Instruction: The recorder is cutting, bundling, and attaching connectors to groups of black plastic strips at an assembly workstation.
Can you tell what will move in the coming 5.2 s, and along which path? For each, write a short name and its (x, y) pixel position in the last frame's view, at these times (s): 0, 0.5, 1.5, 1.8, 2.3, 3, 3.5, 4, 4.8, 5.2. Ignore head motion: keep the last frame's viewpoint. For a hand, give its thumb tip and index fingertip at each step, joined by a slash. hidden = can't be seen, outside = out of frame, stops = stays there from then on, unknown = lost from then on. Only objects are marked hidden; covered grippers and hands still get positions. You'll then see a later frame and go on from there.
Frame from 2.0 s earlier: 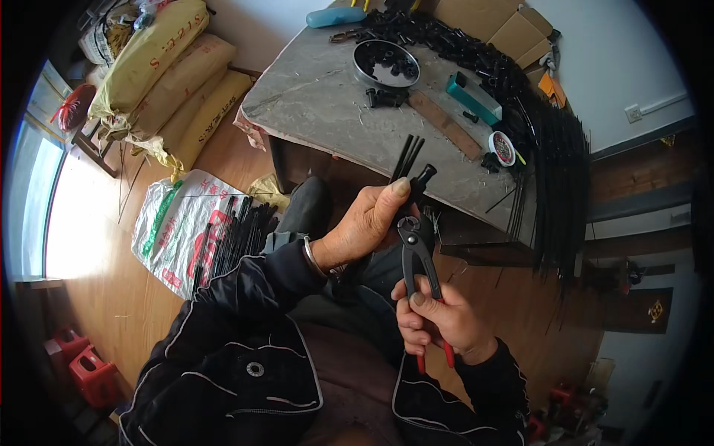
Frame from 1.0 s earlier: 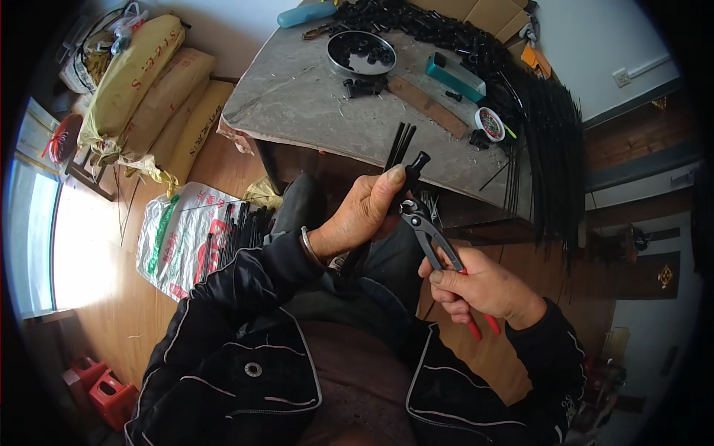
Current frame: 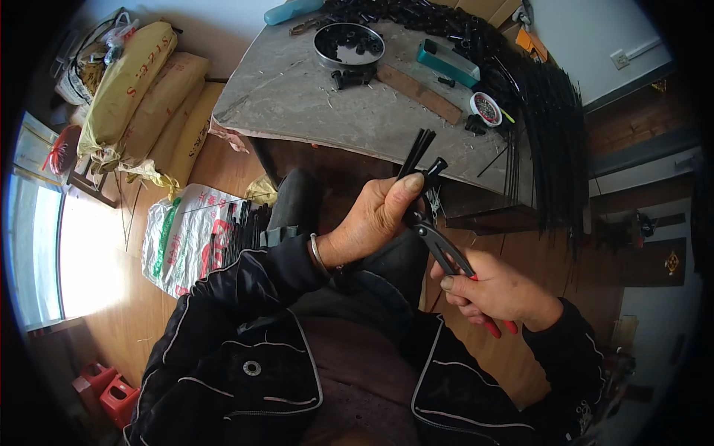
red-handled end-cutting pliers: (457, 265) (422, 137) stops
bundle of black ribs with tubular connector: (397, 203) (337, 169) (448, 231) (386, 221) (372, 220) (363, 225) (354, 204) (356, 196) (357, 201) (358, 203)
left hand: (417, 176)/(421, 215) (362, 123)/(356, 138) (431, 243)/(426, 214) (422, 210)/(418, 198) (387, 166)/(379, 172) (405, 165)/(394, 179) (354, 52)/(349, 53) (364, 51)/(360, 56) (373, 136)/(383, 148) (376, 136)/(380, 146)
right hand: (445, 286)/(439, 280) (413, 154)/(433, 148) (431, 213)/(427, 218) (357, 211)/(363, 206) (376, 188)/(381, 193) (371, 197)/(382, 194) (363, 189)/(365, 185) (364, 182)/(364, 180) stops

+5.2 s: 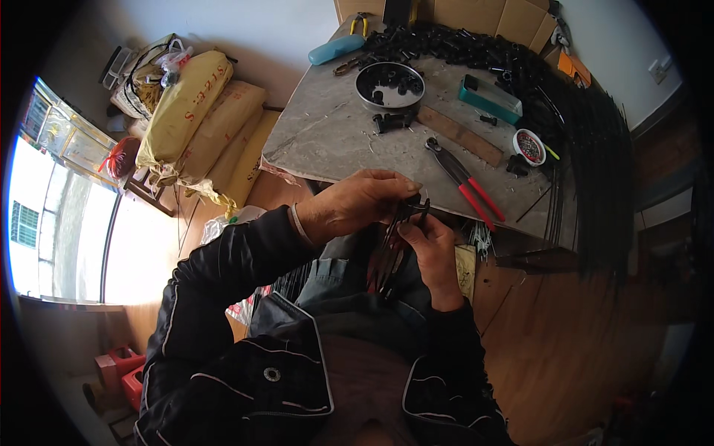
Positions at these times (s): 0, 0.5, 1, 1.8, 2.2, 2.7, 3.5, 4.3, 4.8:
bundle of black ribs with tubular connector: (392, 248) (394, 248) (393, 246) (395, 252) (401, 253) (409, 264) (403, 270) (400, 275) (401, 276)
small black ring connector: (411, 201) (416, 204) (409, 201) (416, 199) (419, 200) (421, 216) (411, 203) (397, 219) (389, 208)
left hand: (409, 185)/(414, 194) (414, 191)/(421, 194) (402, 189)/(418, 194) (413, 204)/(419, 196) (417, 213)/(424, 196) (413, 226)/(421, 210) (416, 213)/(413, 195) (407, 237)/(406, 224) (398, 216)/(403, 216)
right hand: (401, 226)/(400, 226) (400, 224)/(400, 225) (399, 225)/(398, 228) (404, 222)/(404, 224) (416, 222)/(411, 220) (413, 232)/(412, 236) (401, 220)/(406, 227) (397, 241)/(402, 253) (403, 224)/(419, 210)

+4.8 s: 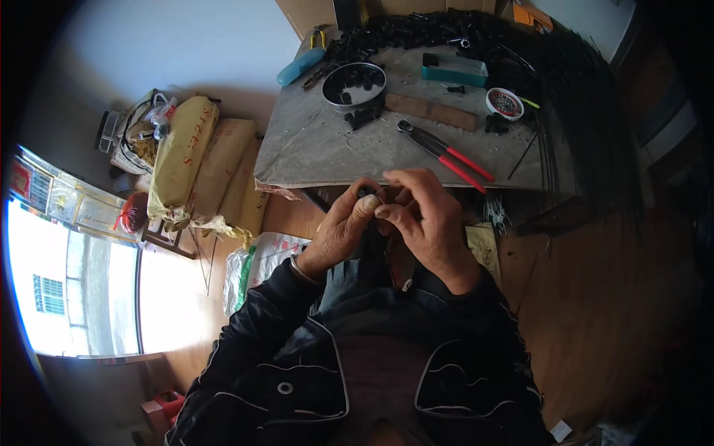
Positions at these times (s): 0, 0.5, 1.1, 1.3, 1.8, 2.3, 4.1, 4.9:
red-handled end-cutting pliers: (443, 151) (443, 151) (443, 150) (452, 147) (436, 210) (422, 264) (402, 269) (403, 247)
bundle of black ribs with tubular connector: (393, 254) (388, 250) (355, 227) (359, 224) (366, 223) (375, 232) (358, 243) (349, 230)
left hand: (374, 197)/(385, 198) (379, 208)/(387, 212) (328, 181)/(373, 210) (330, 176)/(373, 206) (344, 174)/(380, 198) (355, 178)/(387, 207) (331, 184)/(378, 213) (315, 182)/(363, 204)
right hand: (381, 203)/(395, 187) (397, 202)/(397, 224) (447, 162)/(461, 160) (450, 174)/(458, 175) (463, 216)/(466, 205) (426, 298)/(424, 276) (401, 267)/(395, 279) (402, 246)/(407, 245)

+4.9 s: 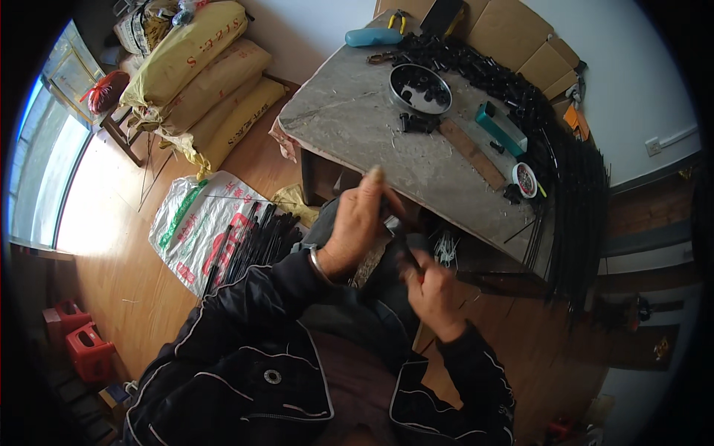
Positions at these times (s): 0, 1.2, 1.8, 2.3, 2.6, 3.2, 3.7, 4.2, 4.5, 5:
red-handled end-cutting pliers: (411, 265) (398, 203) (466, 206) (450, 220) (443, 214) (444, 214) (436, 228) (422, 258) (415, 277) (431, 281)
bundle of black ribs with tubular connector: (377, 232) (322, 198) (392, 244) (389, 258) (386, 249) (385, 246) (388, 246) (361, 217) (369, 234) (384, 248)
left hand: (372, 169)/(397, 211) (301, 151)/(339, 178) (399, 184)/(426, 205) (398, 194)/(419, 194) (392, 193)/(419, 195) (394, 197)/(417, 193) (398, 198)/(419, 198) (365, 159)/(390, 202) (381, 174)/(402, 223) (397, 192)/(405, 232)
right hand: (407, 263)/(410, 264) (407, 194)/(403, 179) (453, 189)/(437, 202) (437, 202)/(420, 214) (421, 200)/(409, 206) (424, 196)/(412, 203) (412, 207)/(403, 206) (398, 257)/(391, 241) (398, 281)/(388, 276) (409, 282)/(406, 275)

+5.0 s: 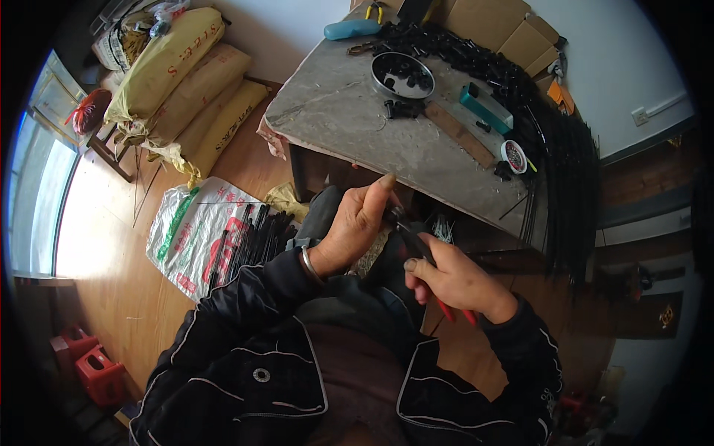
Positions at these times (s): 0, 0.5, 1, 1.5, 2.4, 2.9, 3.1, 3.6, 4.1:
red-handled end-cutting pliers: (430, 262) (438, 265) (447, 170) (454, 172) stops
bundle of black ribs with tubular connector: (379, 232) (389, 240) (269, 120) (258, 243) (284, 236) hidden hidden hidden hidden
bundle of loose black ribs: hidden hidden hidden hidden (593, 148) (563, 161) (567, 165) (595, 150) (623, 157)
left hand: (386, 176)/(399, 216) (400, 183)/(407, 223) (160, 10)/outside (240, 225)/(235, 221) (302, 214)/(304, 211) (306, 238)/(303, 234) (313, 238)/(311, 234) (316, 245)/(315, 240) (348, 253)/(349, 244)
right hand: (408, 265)/(404, 258) (419, 268)/(414, 268) (426, 175)/(447, 172) (516, 157)/(524, 153) (581, 159)/(585, 165) (562, 174)/(570, 182) (562, 175)/(569, 180) (590, 165)/(592, 172) (626, 169)/(629, 171)

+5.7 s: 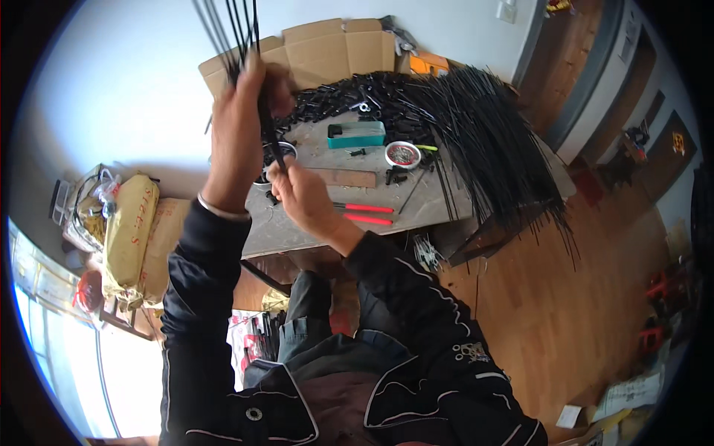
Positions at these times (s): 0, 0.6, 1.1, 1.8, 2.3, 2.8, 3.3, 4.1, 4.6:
red-handled end-cutting pliers: (344, 211) (344, 211) (344, 211) (344, 211) (347, 212) (378, 215) (374, 208) stops
bundle of loose black ribs: (261, 106) (293, 149) (323, 165) (338, 197) (297, 152) (309, 180) (315, 214) (317, 207) (305, 191)
single thin black rib: hidden (518, 218) (521, 185) (364, 87) hidden hidden hidden hidden hidden
left hand: (249, 56)/(279, 67) (300, 102)/(318, 99) (328, 125)/(346, 118) (346, 152)/(371, 155) (312, 145)/(325, 133) (320, 193)/(343, 189) (326, 232)/(338, 228) (333, 251)/(338, 213) (304, 220)/(307, 179)
right hand: (270, 171)/(277, 181) (512, 217)/(518, 212) (519, 182)/(520, 181) (377, 55)/(371, 71) (361, 223)/(360, 206) (321, 199)/(309, 185) (342, 163)/(324, 134) (298, 229)/(292, 232) (300, 220)/(294, 215)

